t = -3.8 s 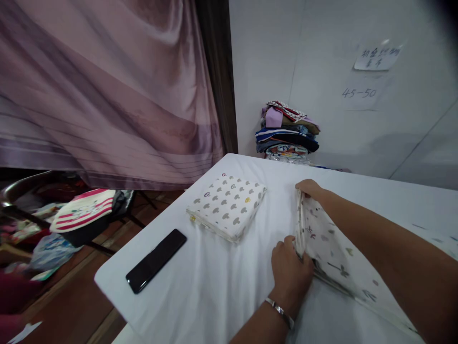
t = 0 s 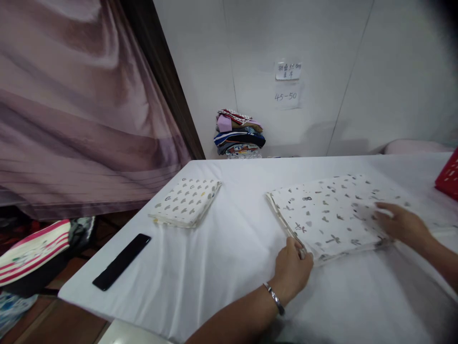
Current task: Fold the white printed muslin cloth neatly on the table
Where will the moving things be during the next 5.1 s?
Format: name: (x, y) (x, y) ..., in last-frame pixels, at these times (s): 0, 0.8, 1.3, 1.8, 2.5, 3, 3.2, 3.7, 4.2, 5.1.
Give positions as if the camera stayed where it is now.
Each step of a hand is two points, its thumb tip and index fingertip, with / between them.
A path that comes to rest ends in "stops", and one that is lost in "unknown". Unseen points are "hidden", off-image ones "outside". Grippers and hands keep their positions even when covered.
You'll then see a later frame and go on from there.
white muslin cloth with small mixed prints: (336, 214) (331, 208) (329, 209) (342, 213) (347, 211) (343, 211) (344, 211) stops
left hand: (309, 256)/(302, 251) (307, 253)/(314, 255) (310, 256)/(315, 255) (315, 264)/(319, 255) (264, 194)/(268, 190) (268, 191)/(272, 191) (269, 190)/(273, 191) (266, 194)/(274, 192) (270, 195)/(276, 194) (272, 198)/(274, 200)
right hand: (373, 214)/(372, 210) (441, 241)/(441, 237) (425, 220)/(440, 230) (439, 214)/outside (298, 242)/(298, 238) (304, 233)/(305, 240) (305, 232)/(306, 237) (305, 236)/(305, 238) (306, 234)/(307, 241) (303, 236)/(302, 237)

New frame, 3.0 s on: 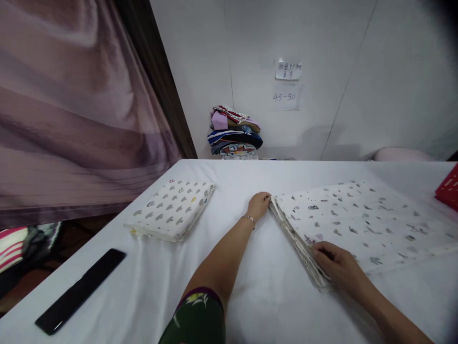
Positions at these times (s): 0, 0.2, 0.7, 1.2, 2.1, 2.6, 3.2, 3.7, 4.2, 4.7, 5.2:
left hand: (269, 198)/(273, 197) (270, 196)/(274, 198) (267, 200)/(274, 198) (271, 202)/(277, 201) (274, 205)/(276, 208) (274, 206)/(275, 208) (292, 228)/(294, 232) (293, 230)/(293, 231) (294, 228)/(295, 230) (292, 230)/(292, 231) (295, 239)/(299, 237)
right hand: (313, 250)/(313, 258) (315, 249)/(313, 253) (314, 253)/(312, 255) (317, 252)/(316, 259) (313, 255)/(309, 254) (313, 262)/(306, 254) (315, 254)/(313, 254) (313, 264)/(308, 255) (312, 261)/(309, 256) (318, 258)/(310, 254) (320, 258)/(310, 251)

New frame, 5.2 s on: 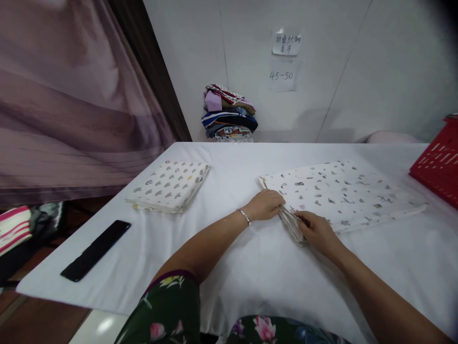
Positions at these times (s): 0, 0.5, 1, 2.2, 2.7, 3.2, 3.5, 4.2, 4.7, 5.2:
white muslin cloth with small mixed prints: (337, 196) (338, 196) (338, 197) (338, 197) (339, 197) (343, 199) (344, 199) (345, 200) (343, 201) (335, 195)
left hand: (280, 208)/(284, 206) (280, 208)/(284, 207) (279, 207)/(286, 207) (281, 213)/(284, 215) (281, 213)/(280, 217) (288, 219)/(289, 226) (289, 219)/(288, 225) (288, 221)/(287, 226) (292, 214)/(287, 225) (285, 214)/(282, 221)
right hand: (299, 221)/(292, 218) (298, 226)/(292, 219) (302, 221)/(293, 212) (292, 227)/(292, 224) (299, 226)/(293, 223) (297, 225)/(289, 224) (297, 223)/(292, 208) (299, 224)/(291, 219) (296, 226)/(290, 224) (307, 213)/(299, 207)

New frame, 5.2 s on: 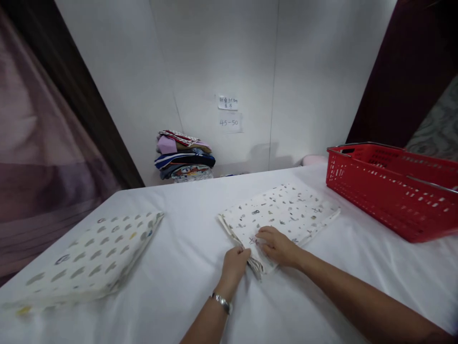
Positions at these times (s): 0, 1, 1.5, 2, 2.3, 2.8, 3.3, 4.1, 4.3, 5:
left hand: (248, 250)/(246, 260) (252, 254)/(248, 262) (252, 256)/(249, 264) (251, 259)/(250, 265) (255, 255)/(251, 266) (255, 255)/(252, 266) (255, 256)/(252, 262) (242, 241)/(239, 244) (244, 240)/(239, 244) (245, 238)/(242, 244)
right hand: (265, 243)/(259, 239) (281, 196)/(281, 192) (296, 198)/(297, 193) (311, 204)/(313, 199) (268, 255)/(264, 255) (269, 287)/(264, 275) (255, 268)/(253, 257) (261, 262)/(256, 252) (260, 264)/(255, 254) (247, 237)/(248, 241)

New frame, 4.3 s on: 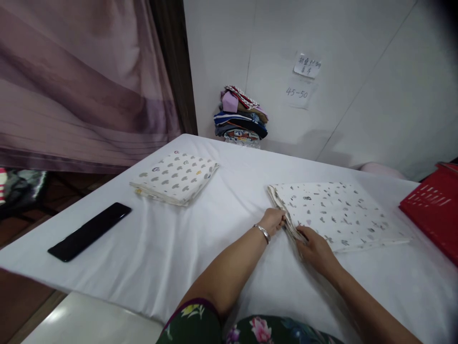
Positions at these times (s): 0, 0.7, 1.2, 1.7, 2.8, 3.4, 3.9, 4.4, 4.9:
right hand: (299, 241)/(294, 231) (292, 214)/(290, 217) (292, 214)/(291, 214) (291, 217)/(290, 216) (290, 218)/(286, 208) (293, 216)/(290, 207) (294, 216)/(291, 206) (292, 216)/(288, 205) (291, 218)/(284, 204)

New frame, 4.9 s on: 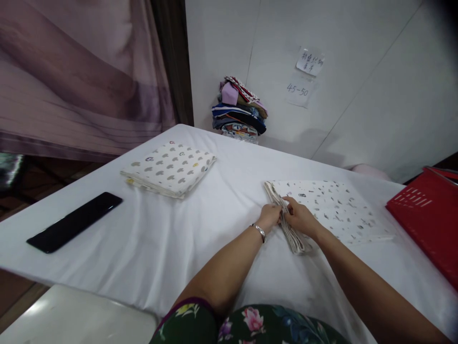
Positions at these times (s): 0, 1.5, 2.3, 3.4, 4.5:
right hand: (286, 213)/(281, 200) (289, 214)/(286, 202) (284, 211)/(281, 206) (280, 197)/(277, 197) (278, 198)/(273, 197)

